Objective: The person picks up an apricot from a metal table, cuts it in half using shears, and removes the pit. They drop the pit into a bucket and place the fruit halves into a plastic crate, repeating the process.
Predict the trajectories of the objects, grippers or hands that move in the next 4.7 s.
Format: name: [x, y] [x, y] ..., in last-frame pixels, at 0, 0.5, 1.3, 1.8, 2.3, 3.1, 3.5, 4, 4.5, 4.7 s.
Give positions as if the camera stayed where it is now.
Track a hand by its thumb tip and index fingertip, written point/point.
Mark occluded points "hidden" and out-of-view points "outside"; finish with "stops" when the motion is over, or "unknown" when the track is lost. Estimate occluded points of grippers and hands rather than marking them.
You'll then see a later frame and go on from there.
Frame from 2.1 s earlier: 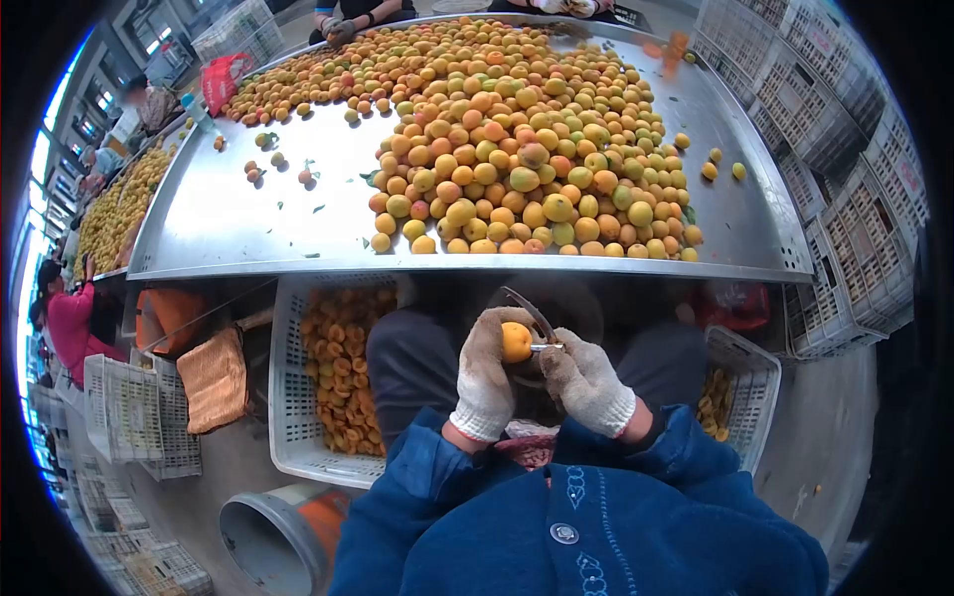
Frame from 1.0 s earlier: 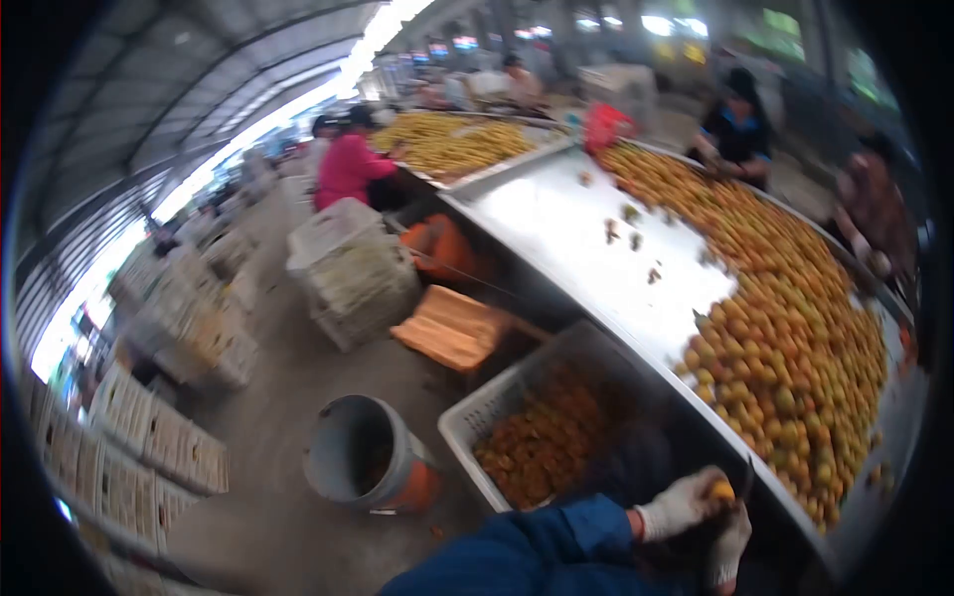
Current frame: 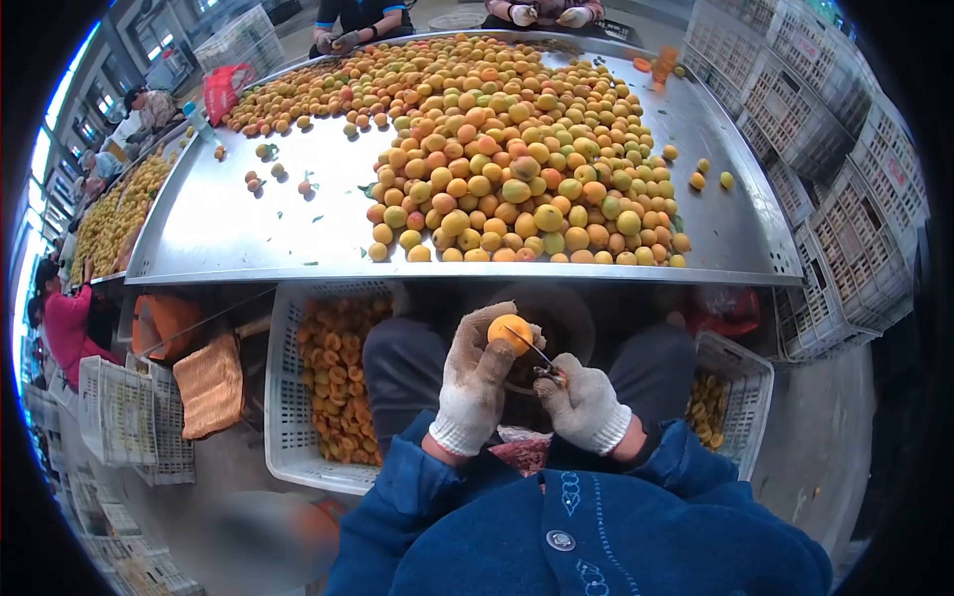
curved cutting tool with red handle: [553, 371] [544, 364] [547, 367] [547, 362] [544, 365] [544, 350] [545, 368] [521, 363] [571, 354] [579, 345]
yellow-orange apricot: [510, 335] [517, 332] [522, 333] [529, 334] [518, 331] [514, 338] [513, 359] [510, 363] [531, 350] [514, 353]
left hand: [503, 340]/[511, 308] [483, 321]/[524, 307] [488, 317]/[531, 305] [489, 326]/[534, 315] [478, 322]/[535, 324] [525, 342]/[524, 320] [527, 359]/[527, 341] [521, 378]/[519, 341] [519, 358]/[521, 332] [494, 343]/[510, 328]
right hand: [533, 389]/[549, 377] [528, 378]/[536, 360] [532, 380]/[544, 369] [534, 379]/[541, 364] [522, 380]/[533, 366] [531, 363]/[540, 352] [535, 380]/[522, 377] [519, 389]/[517, 343] [549, 376]/[545, 349] [530, 393]/[530, 341]

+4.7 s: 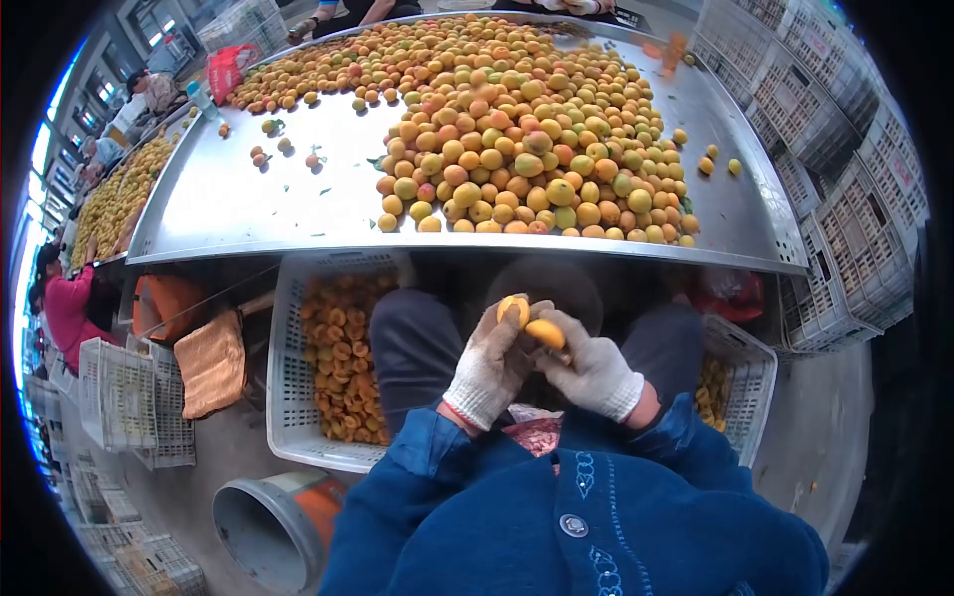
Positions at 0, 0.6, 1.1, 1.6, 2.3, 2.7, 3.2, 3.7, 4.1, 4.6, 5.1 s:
curved cutting tool with red handle: [595, 314] [630, 269] [633, 287] [641, 285] [652, 247] [601, 323] [702, 344] [692, 333] [698, 332] [677, 277] [630, 311]
yellow-orange apricot: [529, 322] [543, 338] [553, 348] [574, 351] [528, 320] [345, 281] hidden hidden hidden hidden hidden
orange apricot: [605, 170] [605, 170] [605, 170] [605, 170] [605, 170] [605, 170] [605, 170] [606, 167] [606, 206] [602, 270] [589, 309]
left hand: [510, 311]/[525, 297] [555, 353]/[549, 313] [575, 351]/[561, 325] [590, 365]/[589, 339] [539, 303]/[538, 294] [350, 274]/[354, 270] [404, 127]/[410, 128] [607, 158]/[605, 141] [611, 175]/[613, 160] [606, 222]/[627, 253] [589, 272]/[607, 288]
right hand: [545, 364]/[546, 310] [584, 264]/[591, 245] [586, 282]/[600, 256] [618, 265]/[621, 274] [633, 229]/[632, 226] [585, 335]/[581, 339] [691, 343]/[686, 356] [702, 337]/[686, 352] [706, 332]/[689, 354] [684, 273]/[658, 296] [625, 322]/[620, 324]

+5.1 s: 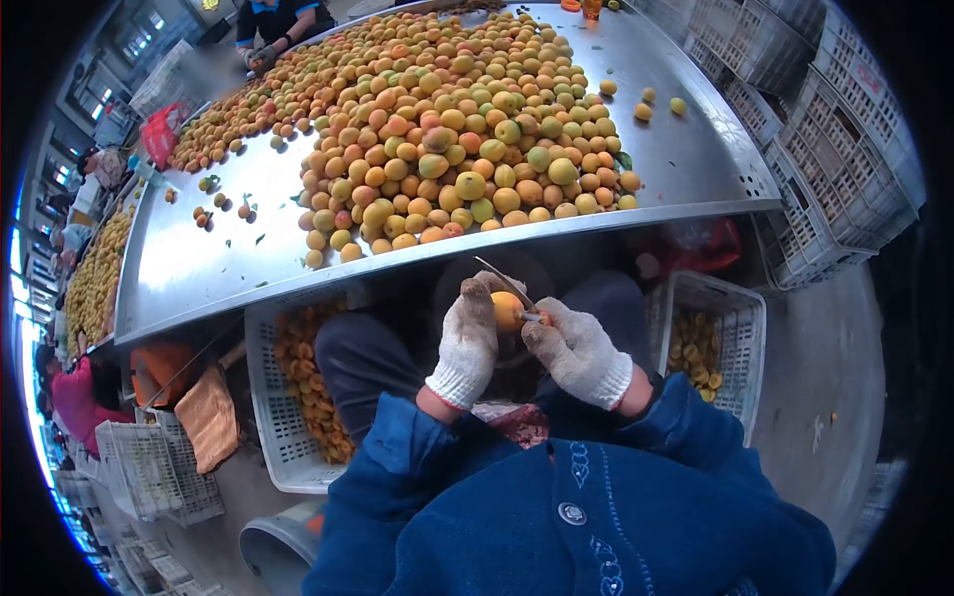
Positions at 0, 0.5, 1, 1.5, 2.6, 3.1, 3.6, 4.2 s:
curved cutting tool with red handle: [534, 314] [513, 337] [479, 318] [473, 334] [496, 334] stops
orange apricot: [505, 311] [491, 328] [454, 314] [437, 308] [473, 306] [476, 295] [470, 298] [480, 309]
left hand: [469, 286]/[512, 289] [456, 309]/[494, 313] [391, 285]/[457, 293] [370, 288]/[436, 289] [423, 285]/[484, 281] [426, 288]/[480, 275] [446, 295]/[471, 275] [441, 295]/[503, 308]
right hand: [526, 330]/[528, 330] [495, 353]/[507, 342] [487, 304]/[480, 358] [460, 354]/[477, 349] [475, 351]/[483, 342] [481, 345]/[489, 332] [477, 343]/[485, 336] [484, 351]/[488, 342]

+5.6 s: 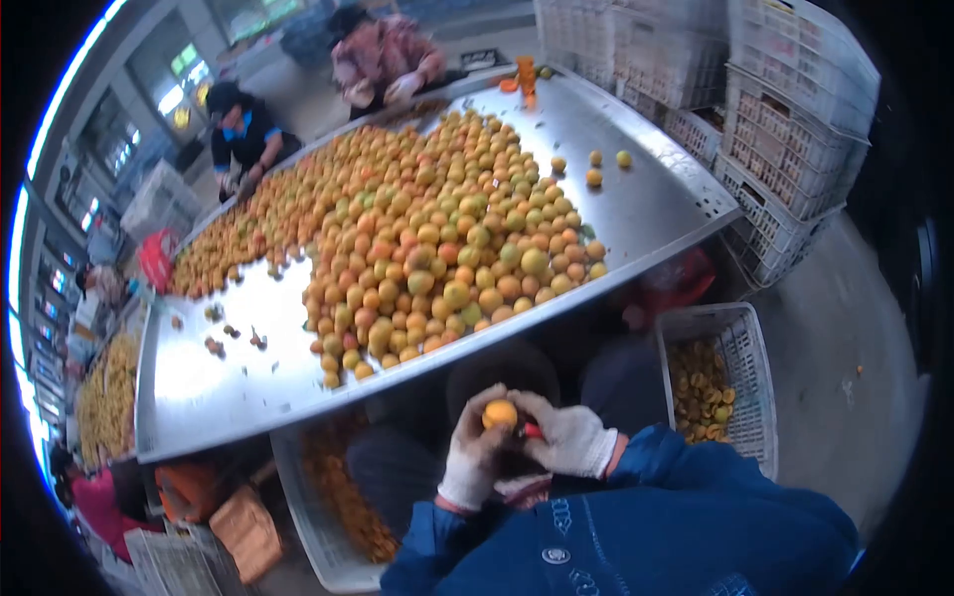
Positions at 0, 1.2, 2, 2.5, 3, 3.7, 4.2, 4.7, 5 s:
curved cutting tool with red handle: [526, 428] [523, 397] [550, 376] [560, 356] [515, 386] [524, 396] [518, 441] [627, 301] [605, 44]
orange apricot: [499, 416] [476, 418] [504, 444] [526, 445] [507, 425] [411, 418] [295, 448] hidden hidden
left hand: [503, 426]/[501, 393] [463, 413]/[473, 391] [521, 453]/[512, 418] [538, 452]/[529, 420] [504, 426]/[511, 407] [404, 408]/[415, 399] [303, 444]/[294, 433] [257, 358]/[262, 348] [216, 244]/[229, 213]
right hand: [524, 440]/[520, 393] [498, 422]/[496, 399] [506, 392]/[510, 360] [544, 345]/[542, 364] [502, 399]/[505, 380] [506, 415]/[508, 415] [515, 472]/[519, 475] [622, 321]/[611, 335] [612, 59]/[587, 103]

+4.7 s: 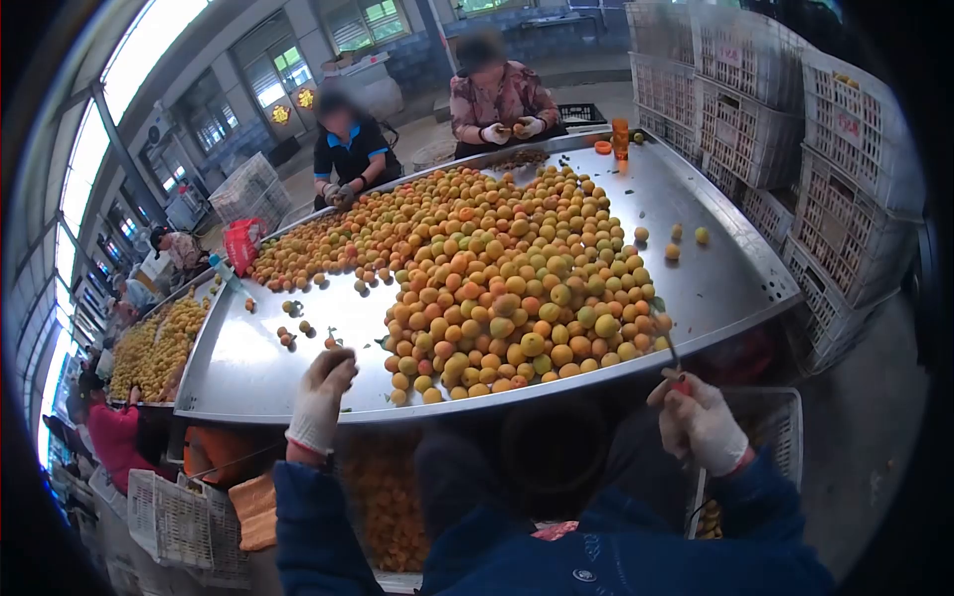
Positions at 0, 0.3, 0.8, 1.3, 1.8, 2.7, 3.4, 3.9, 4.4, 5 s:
curved cutting tool with red handle: [677, 375] [686, 177] [504, 214] [451, 259] [466, 327] [498, 361] [509, 355] [489, 364] [495, 368] [498, 377]
red-blushed orange apricot: hidden hidden hidden [453, 264] [454, 328] [471, 355] [475, 356] [472, 366] stops
left hand: [349, 363]/[354, 355] [355, 268]/[367, 244] [410, 302]/[423, 297] [421, 317]/[431, 312] [446, 326]/[457, 317] [447, 337]/[481, 340] [464, 340]/[487, 336] [440, 344]/[487, 355] [453, 350]/[487, 358] [458, 351]/[487, 366]
right hand: [669, 391]/[659, 402] [689, 194]/[667, 220] [500, 234]/[507, 226] [457, 265]/[460, 259] [463, 344]/[462, 318] [476, 375]/[487, 359] [496, 361]/[501, 363] [477, 372]/[493, 373] [483, 376]/[494, 383] [483, 385]/[483, 386]

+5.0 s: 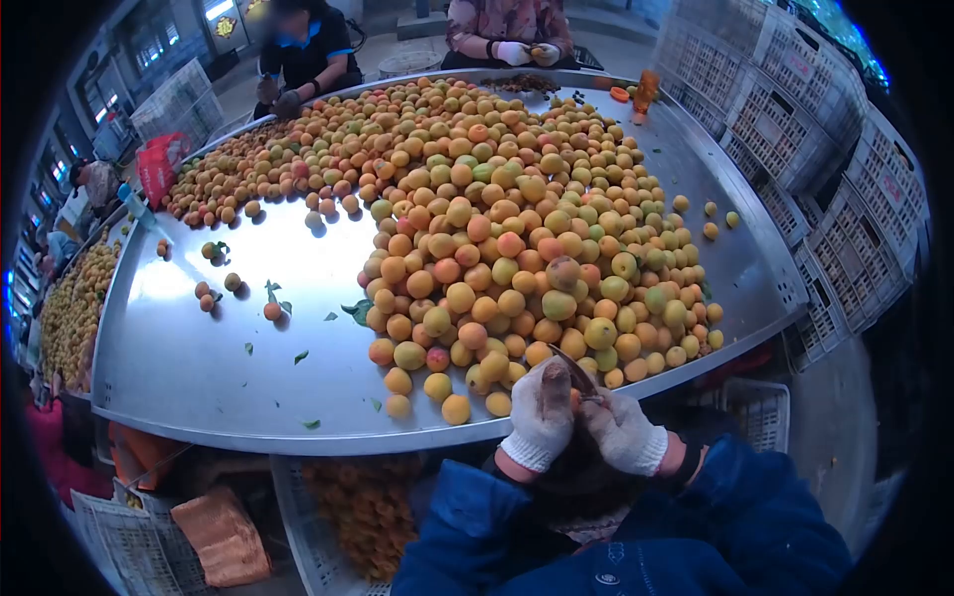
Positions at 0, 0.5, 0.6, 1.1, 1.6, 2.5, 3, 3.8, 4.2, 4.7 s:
curved cutting tool with red handle: [595, 396] [598, 348] [592, 348] [595, 391] [585, 394] [598, 380] [583, 384] [583, 378] [579, 381] [588, 378]
red-blushed orange apricot: [571, 396] [571, 351] [564, 352] [558, 346] [567, 358] [577, 352] [562, 353] [565, 351] [562, 353] [570, 353]
left hand: [561, 369]/[581, 381] [581, 354]/[575, 328] [574, 353]/[572, 326] [549, 351]/[555, 314] [587, 369]/[569, 322] [598, 360]/[585, 326] [541, 338]/[568, 328] [568, 348]/[564, 319] [545, 335]/[570, 329] [558, 342]/[579, 327]
right hand: [577, 411]/[566, 406] [592, 352]/[582, 375] [608, 338]/[591, 386] [585, 410]/[580, 396] [571, 413]/[582, 405] [584, 391]/[591, 384] [573, 399]/[579, 381] [577, 391]/[586, 380] [565, 392]/[580, 382] [577, 394]/[572, 383]

